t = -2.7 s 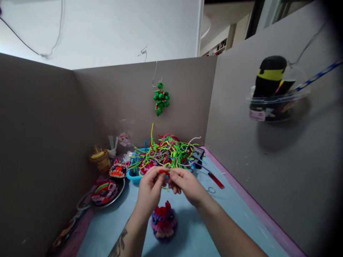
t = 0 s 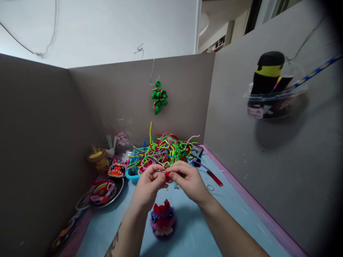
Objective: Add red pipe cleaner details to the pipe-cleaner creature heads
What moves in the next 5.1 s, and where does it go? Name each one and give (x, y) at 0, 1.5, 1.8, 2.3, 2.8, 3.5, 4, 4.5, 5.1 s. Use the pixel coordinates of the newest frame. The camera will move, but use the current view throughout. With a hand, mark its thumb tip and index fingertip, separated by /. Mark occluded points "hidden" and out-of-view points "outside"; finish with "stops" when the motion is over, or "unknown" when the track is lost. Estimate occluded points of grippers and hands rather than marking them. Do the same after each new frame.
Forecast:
left hand: (166, 174)/(163, 171) (167, 172)/(162, 170) (166, 174)/(159, 171) (166, 174)/(159, 169) (165, 172)/(165, 168) (170, 179)/(168, 176) (167, 178)/(162, 176) (167, 180)/(165, 177) (168, 178)/(168, 178)
right hand: (168, 173)/(165, 174) (169, 173)/(164, 173) (170, 172)/(167, 171) (172, 171)/(169, 172) (172, 170)/(168, 172) (173, 179)/(166, 186) (172, 178)/(168, 177) (171, 180)/(167, 176) (173, 177)/(171, 180)

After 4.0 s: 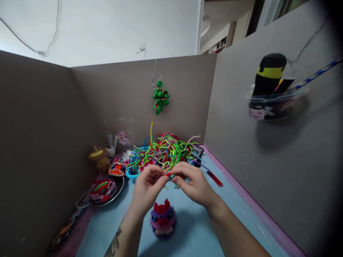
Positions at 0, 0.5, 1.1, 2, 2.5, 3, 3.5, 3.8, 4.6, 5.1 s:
left hand: (168, 177)/(163, 175) (168, 179)/(166, 176) (169, 177)/(169, 177) (167, 188)/(176, 186) (163, 182)/(168, 180) (165, 177)/(163, 179) (166, 179)/(169, 174) (165, 179)/(168, 178) (164, 181)/(166, 178) (164, 178)/(165, 177)
right hand: (173, 177)/(169, 176) (172, 179)/(168, 176) (175, 176)/(173, 179) (172, 183)/(174, 184) (169, 179)/(170, 183) (170, 178)/(167, 174) (171, 173)/(173, 179) (172, 174)/(172, 180) (170, 177)/(170, 180) (170, 180)/(167, 172)

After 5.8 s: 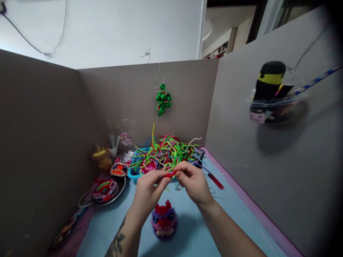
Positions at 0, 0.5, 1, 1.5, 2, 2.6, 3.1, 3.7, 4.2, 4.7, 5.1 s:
short red pipe cleaner piece: (171, 174) (174, 172) (177, 181) (175, 175) (176, 178) (151, 168) (123, 165) (117, 167) (120, 166) (155, 170) (160, 164)
left hand: (169, 177)/(171, 176) (172, 181)/(169, 165) (181, 191)/(179, 186) (178, 180)/(177, 189) (176, 183)/(174, 192) (154, 173)/(152, 179) (122, 168)/(122, 172) (117, 172)/(117, 175) (121, 172)/(122, 174) (155, 175)/(156, 179) (162, 166)/(164, 169)
right hand: (175, 172)/(173, 170) (177, 167)/(177, 169) (175, 172)/(180, 177) (180, 164)/(174, 170) (174, 178)/(176, 179) (172, 175)/(169, 166) (165, 173)/(162, 175) (169, 172)/(168, 173) (170, 156)/(169, 157) (175, 164)/(172, 165) (167, 176)/(162, 166)

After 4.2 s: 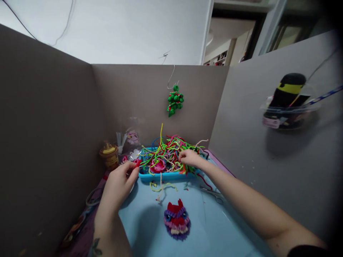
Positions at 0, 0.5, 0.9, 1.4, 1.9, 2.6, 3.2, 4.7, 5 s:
short red pipe cleaner piece: (138, 163) (177, 167) (178, 162) (181, 163) (180, 163) (182, 164) (185, 165) (175, 162) (181, 164)
orange pipe cleaner: (184, 168) (188, 169) (187, 168) (185, 167) (185, 168) (190, 174) (188, 169) (182, 168) (183, 169)
left hand: (140, 169)/(139, 171) (179, 172)/(178, 176) (181, 164)/(181, 167) (184, 166)/(183, 170) (182, 165)/(180, 172) (184, 167)/(184, 172) (187, 170)/(188, 171) (178, 165)/(176, 167) (182, 168)/(182, 169)
right hand: (181, 156)/(180, 157) (195, 162)/(193, 163) (186, 174)/(182, 164) (188, 168)/(184, 168) (190, 169)/(189, 172) (188, 165)/(188, 168) (192, 168)/(187, 168) (191, 164)/(188, 168) (187, 168)/(182, 165)

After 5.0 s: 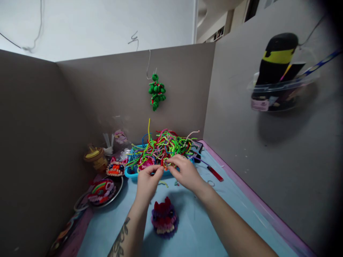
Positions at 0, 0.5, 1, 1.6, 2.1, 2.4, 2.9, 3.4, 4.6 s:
short red pipe cleaner piece: (162, 163) (168, 167) (149, 159) (158, 163) (164, 163) (163, 163) (161, 166) (164, 166) (165, 167)
orange pipe cleaner: (166, 168) hidden hidden (167, 166) (165, 169) (165, 170) (164, 170) (169, 177) (172, 180)
left hand: (163, 167)/(165, 168) (167, 171)/(169, 173) (151, 163)/(152, 164) (161, 166)/(161, 166) (167, 169)/(167, 172) (161, 167)/(165, 169) (163, 168)/(162, 173) (162, 166)/(164, 174) (167, 172)/(165, 167)
right hand: (170, 166)/(165, 163) (171, 169)/(168, 173) (180, 159)/(179, 162) (173, 164)/(171, 166) (171, 169)/(169, 172) (171, 168)/(169, 171) (171, 169)/(168, 173) (166, 172)/(168, 172) (166, 172)/(170, 170)

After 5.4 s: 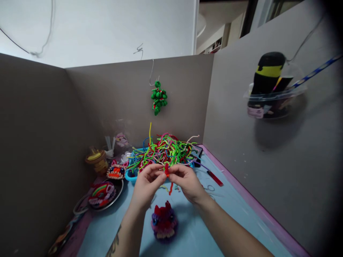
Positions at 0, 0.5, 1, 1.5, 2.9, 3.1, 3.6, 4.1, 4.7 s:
orange pipe cleaner: (171, 186) (171, 187) (171, 181) hidden hidden (167, 174) (167, 173) (171, 177) (170, 182)
left hand: (167, 175)/(162, 168) (167, 174)/(162, 171) (167, 172)/(168, 171) (166, 172)/(167, 172) (168, 172)/(169, 171) (168, 175)/(169, 173) (164, 172)/(165, 174) (170, 175)/(169, 183) (172, 179)/(171, 182)
right hand: (168, 176)/(169, 174) (168, 177)/(170, 176) (171, 172)/(171, 174) (171, 173)/(166, 174) (170, 171)/(171, 173) (169, 173)/(170, 175) (169, 175)/(168, 174) (175, 172)/(174, 172) (170, 181)/(168, 179)

